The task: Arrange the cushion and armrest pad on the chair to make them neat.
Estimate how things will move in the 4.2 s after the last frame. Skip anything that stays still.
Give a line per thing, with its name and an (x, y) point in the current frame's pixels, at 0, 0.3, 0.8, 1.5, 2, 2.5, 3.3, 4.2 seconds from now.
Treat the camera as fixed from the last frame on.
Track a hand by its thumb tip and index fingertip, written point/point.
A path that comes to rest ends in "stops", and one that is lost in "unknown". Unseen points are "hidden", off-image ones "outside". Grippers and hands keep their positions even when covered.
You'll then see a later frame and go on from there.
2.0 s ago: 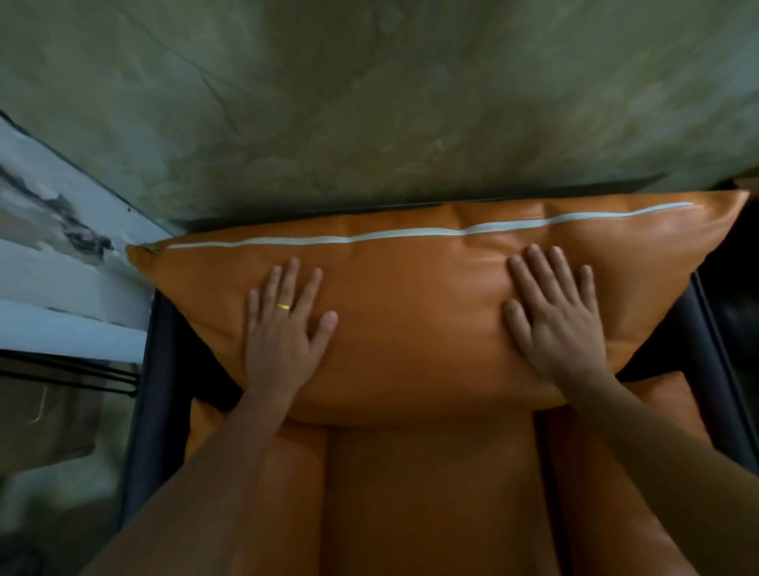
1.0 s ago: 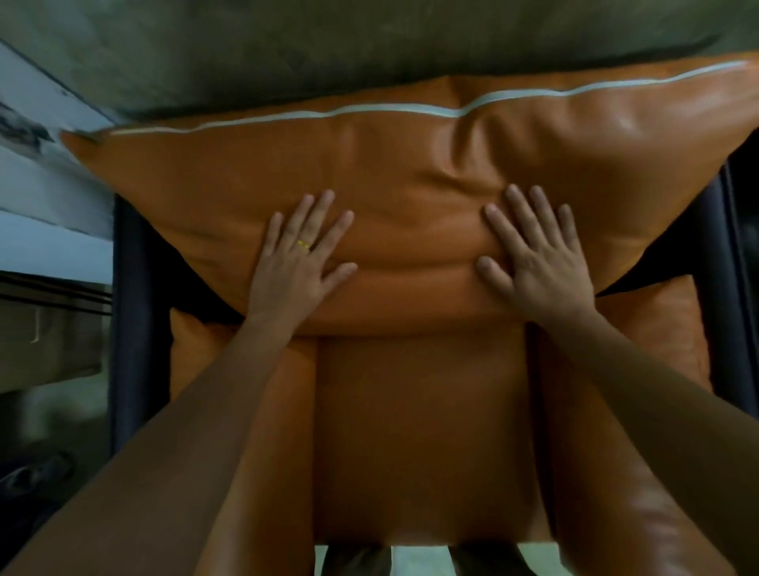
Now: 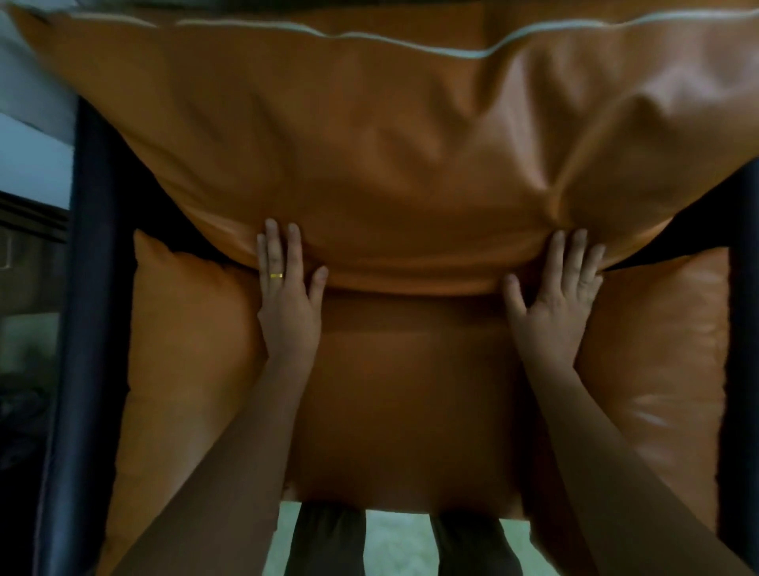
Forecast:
small orange armrest pad: (202, 398) (202, 398) (202, 398) (185, 416) (202, 400) (175, 414) (182, 379) (175, 389)
left hand: (322, 265)/(287, 226) (283, 340)/(256, 292) (206, 552)/(159, 521) (152, 557)/(126, 517) (139, 514)/(108, 491) (157, 549)/outside (179, 494)/(102, 520) (172, 476)/(102, 494)
right hand: (511, 275)/(564, 231) (485, 324)/(531, 266) (266, 456)/(254, 390) (141, 482)/(124, 445) (163, 355)/(151, 322) (177, 407)/(158, 342) (186, 378)/(168, 318) (183, 367)/(176, 309)

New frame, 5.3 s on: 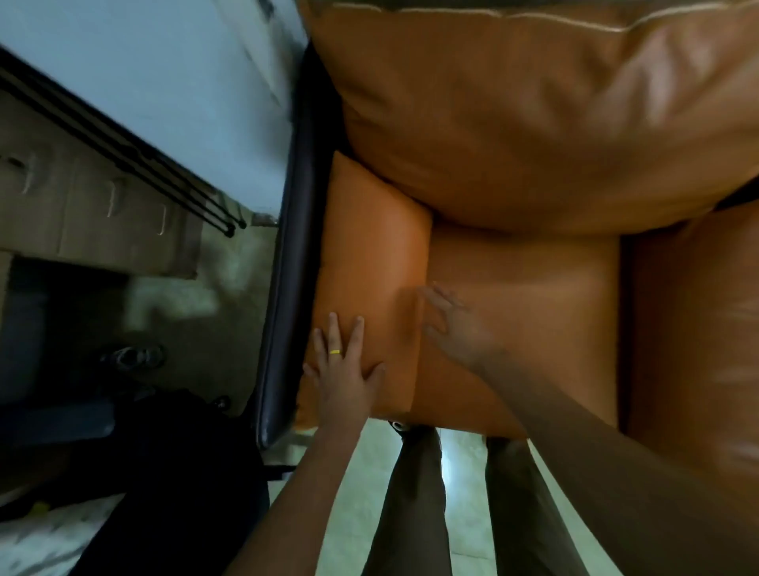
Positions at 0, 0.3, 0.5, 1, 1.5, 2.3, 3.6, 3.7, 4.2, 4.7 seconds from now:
small orange armrest pad: (368, 285) (367, 333) stops
small orange armrest pad: (700, 344) (700, 344) (700, 344) outside (747, 371) outside outside outside outside outside
left hand: (384, 362)/(354, 315) (467, 329)/(459, 277) (583, 339)/(591, 288) outside outside outside outside outside outside outside
right hand: (423, 323)/(420, 282) (570, 317)/(590, 274) (701, 349)/(738, 309) outside outside outside outside outside outside outside

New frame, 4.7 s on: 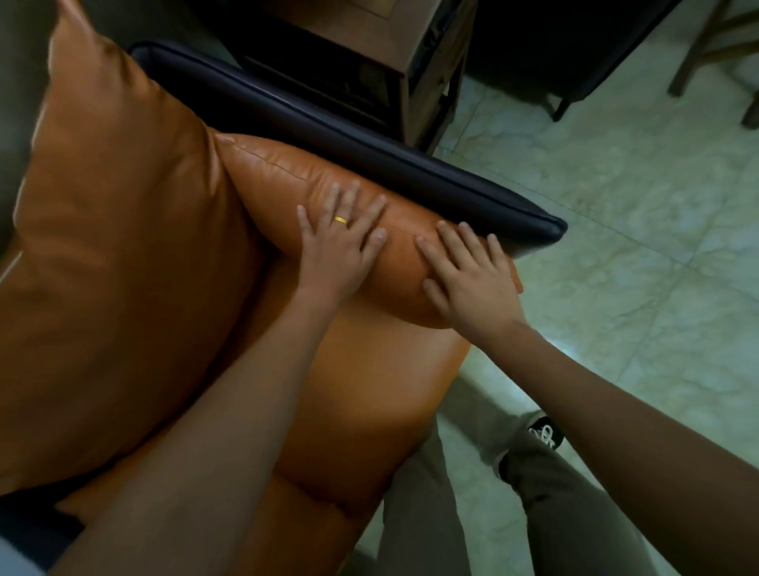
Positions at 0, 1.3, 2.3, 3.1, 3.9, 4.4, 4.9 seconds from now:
left hand: (377, 232)/(374, 198) (456, 541)/(426, 524) (389, 557)/(355, 568) (347, 537)/(324, 539) (348, 543)/(323, 538) (359, 536)/(333, 547) (384, 484)/(362, 478)
right hand: (426, 279)/(423, 236) (490, 507)/(457, 471) (392, 531)/(359, 532) (371, 526)/(345, 530) (366, 522)/(340, 528) (391, 492)/(366, 484) (404, 463)/(385, 442)

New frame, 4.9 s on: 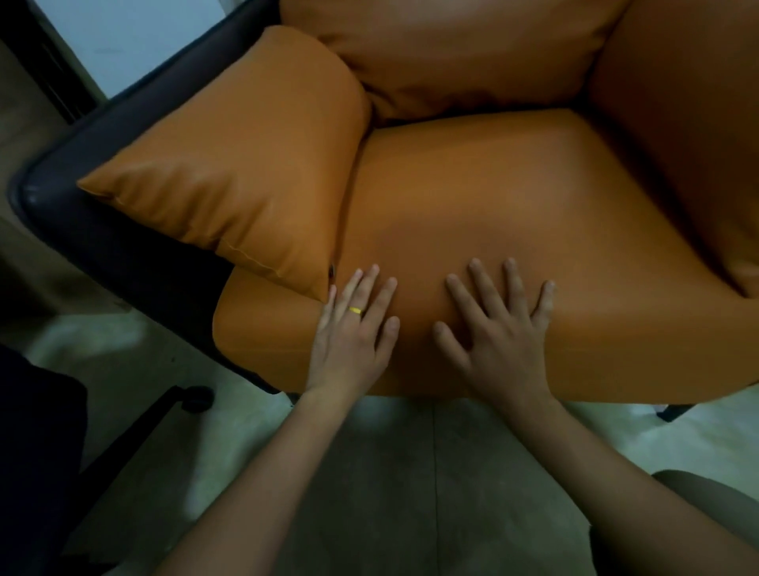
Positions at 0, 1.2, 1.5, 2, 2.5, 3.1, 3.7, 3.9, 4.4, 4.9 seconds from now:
left hand: (390, 316)/(386, 277) (393, 303)/(391, 270) (468, 296)/(464, 261) (520, 282)/(507, 242) (522, 279)/(512, 248) (615, 289)/(590, 238) (611, 288)/(591, 242) (610, 278)/(592, 238) (593, 305)/(574, 290) (696, 476)/(643, 429)
right hand: (440, 323)/(457, 278) (444, 295)/(448, 263) (555, 299)/(596, 270) (597, 276)/(610, 252) (594, 276)/(611, 250) outside outside (746, 273)/outside (708, 351)/(746, 305) unknown

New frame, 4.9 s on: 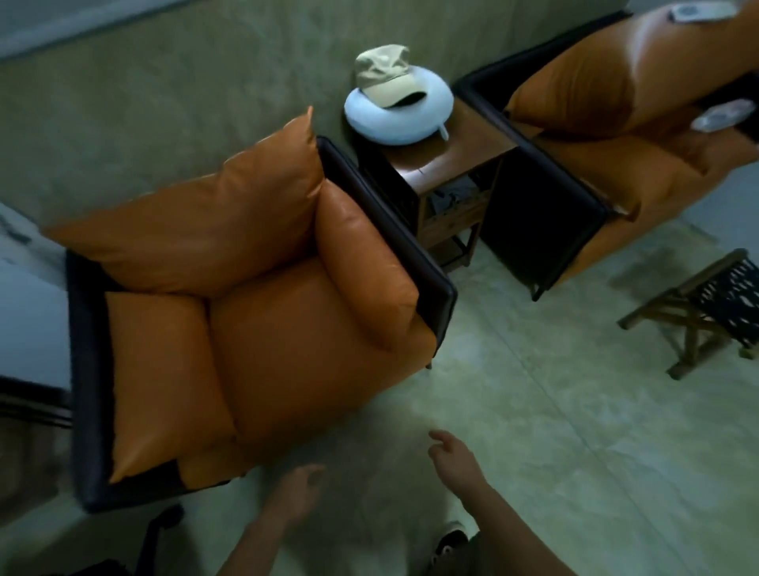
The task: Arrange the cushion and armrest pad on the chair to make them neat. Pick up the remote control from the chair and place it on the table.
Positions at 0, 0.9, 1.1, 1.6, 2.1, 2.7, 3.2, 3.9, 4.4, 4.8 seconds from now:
white remote control: (703, 12) (703, 12) (703, 12) (703, 12) (703, 12) (703, 12) (697, 12) (659, 25) (603, 48) (575, 54)
left hand: (321, 484)/(325, 470) (418, 335)/(417, 333) (447, 283)/(450, 284) (593, 187)/(588, 188) (586, 181)/(575, 187) (580, 167)/(569, 175) (626, 127)/(612, 137) (649, 136)/(632, 146) (586, 116)/(566, 123) (560, 49)/(528, 46)
right hand: (433, 449)/(429, 434) (613, 339)/(603, 330) (625, 304)/(616, 299) (725, 270)/(709, 275) (730, 165)/(714, 176) (736, 44)/(724, 46) (706, 16)/(685, 1) (670, 33)/(653, 16) (615, 56)/(593, 39) (587, 61)/(559, 45)

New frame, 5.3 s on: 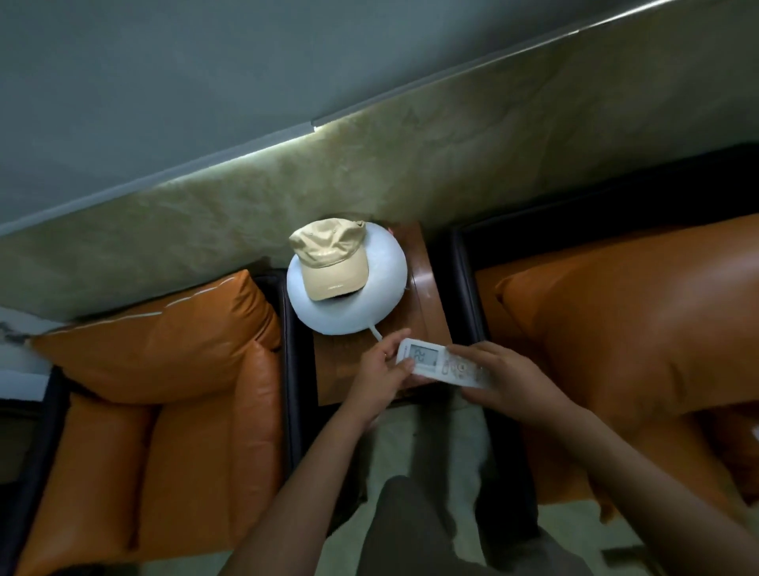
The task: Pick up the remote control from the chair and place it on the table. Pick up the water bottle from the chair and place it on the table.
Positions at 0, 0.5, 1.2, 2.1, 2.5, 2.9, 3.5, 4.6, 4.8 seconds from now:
white remote control: (442, 363) (436, 306) (423, 278) (417, 273) stops
left hand: (413, 364)/(412, 335) (413, 283)/(423, 270) (416, 257)/(427, 250) (418, 278)/(427, 279) (407, 382)/(414, 383) (436, 450)/(445, 446) (550, 567)/(556, 548) (645, 534)/(625, 505) (702, 553)/(676, 507)
right hand: (461, 389)/(449, 341) (440, 332)/(456, 306) (416, 294)/(437, 280) (431, 333)/(455, 329) (460, 418)/(474, 416) (519, 553)/(524, 539) outside outside outside

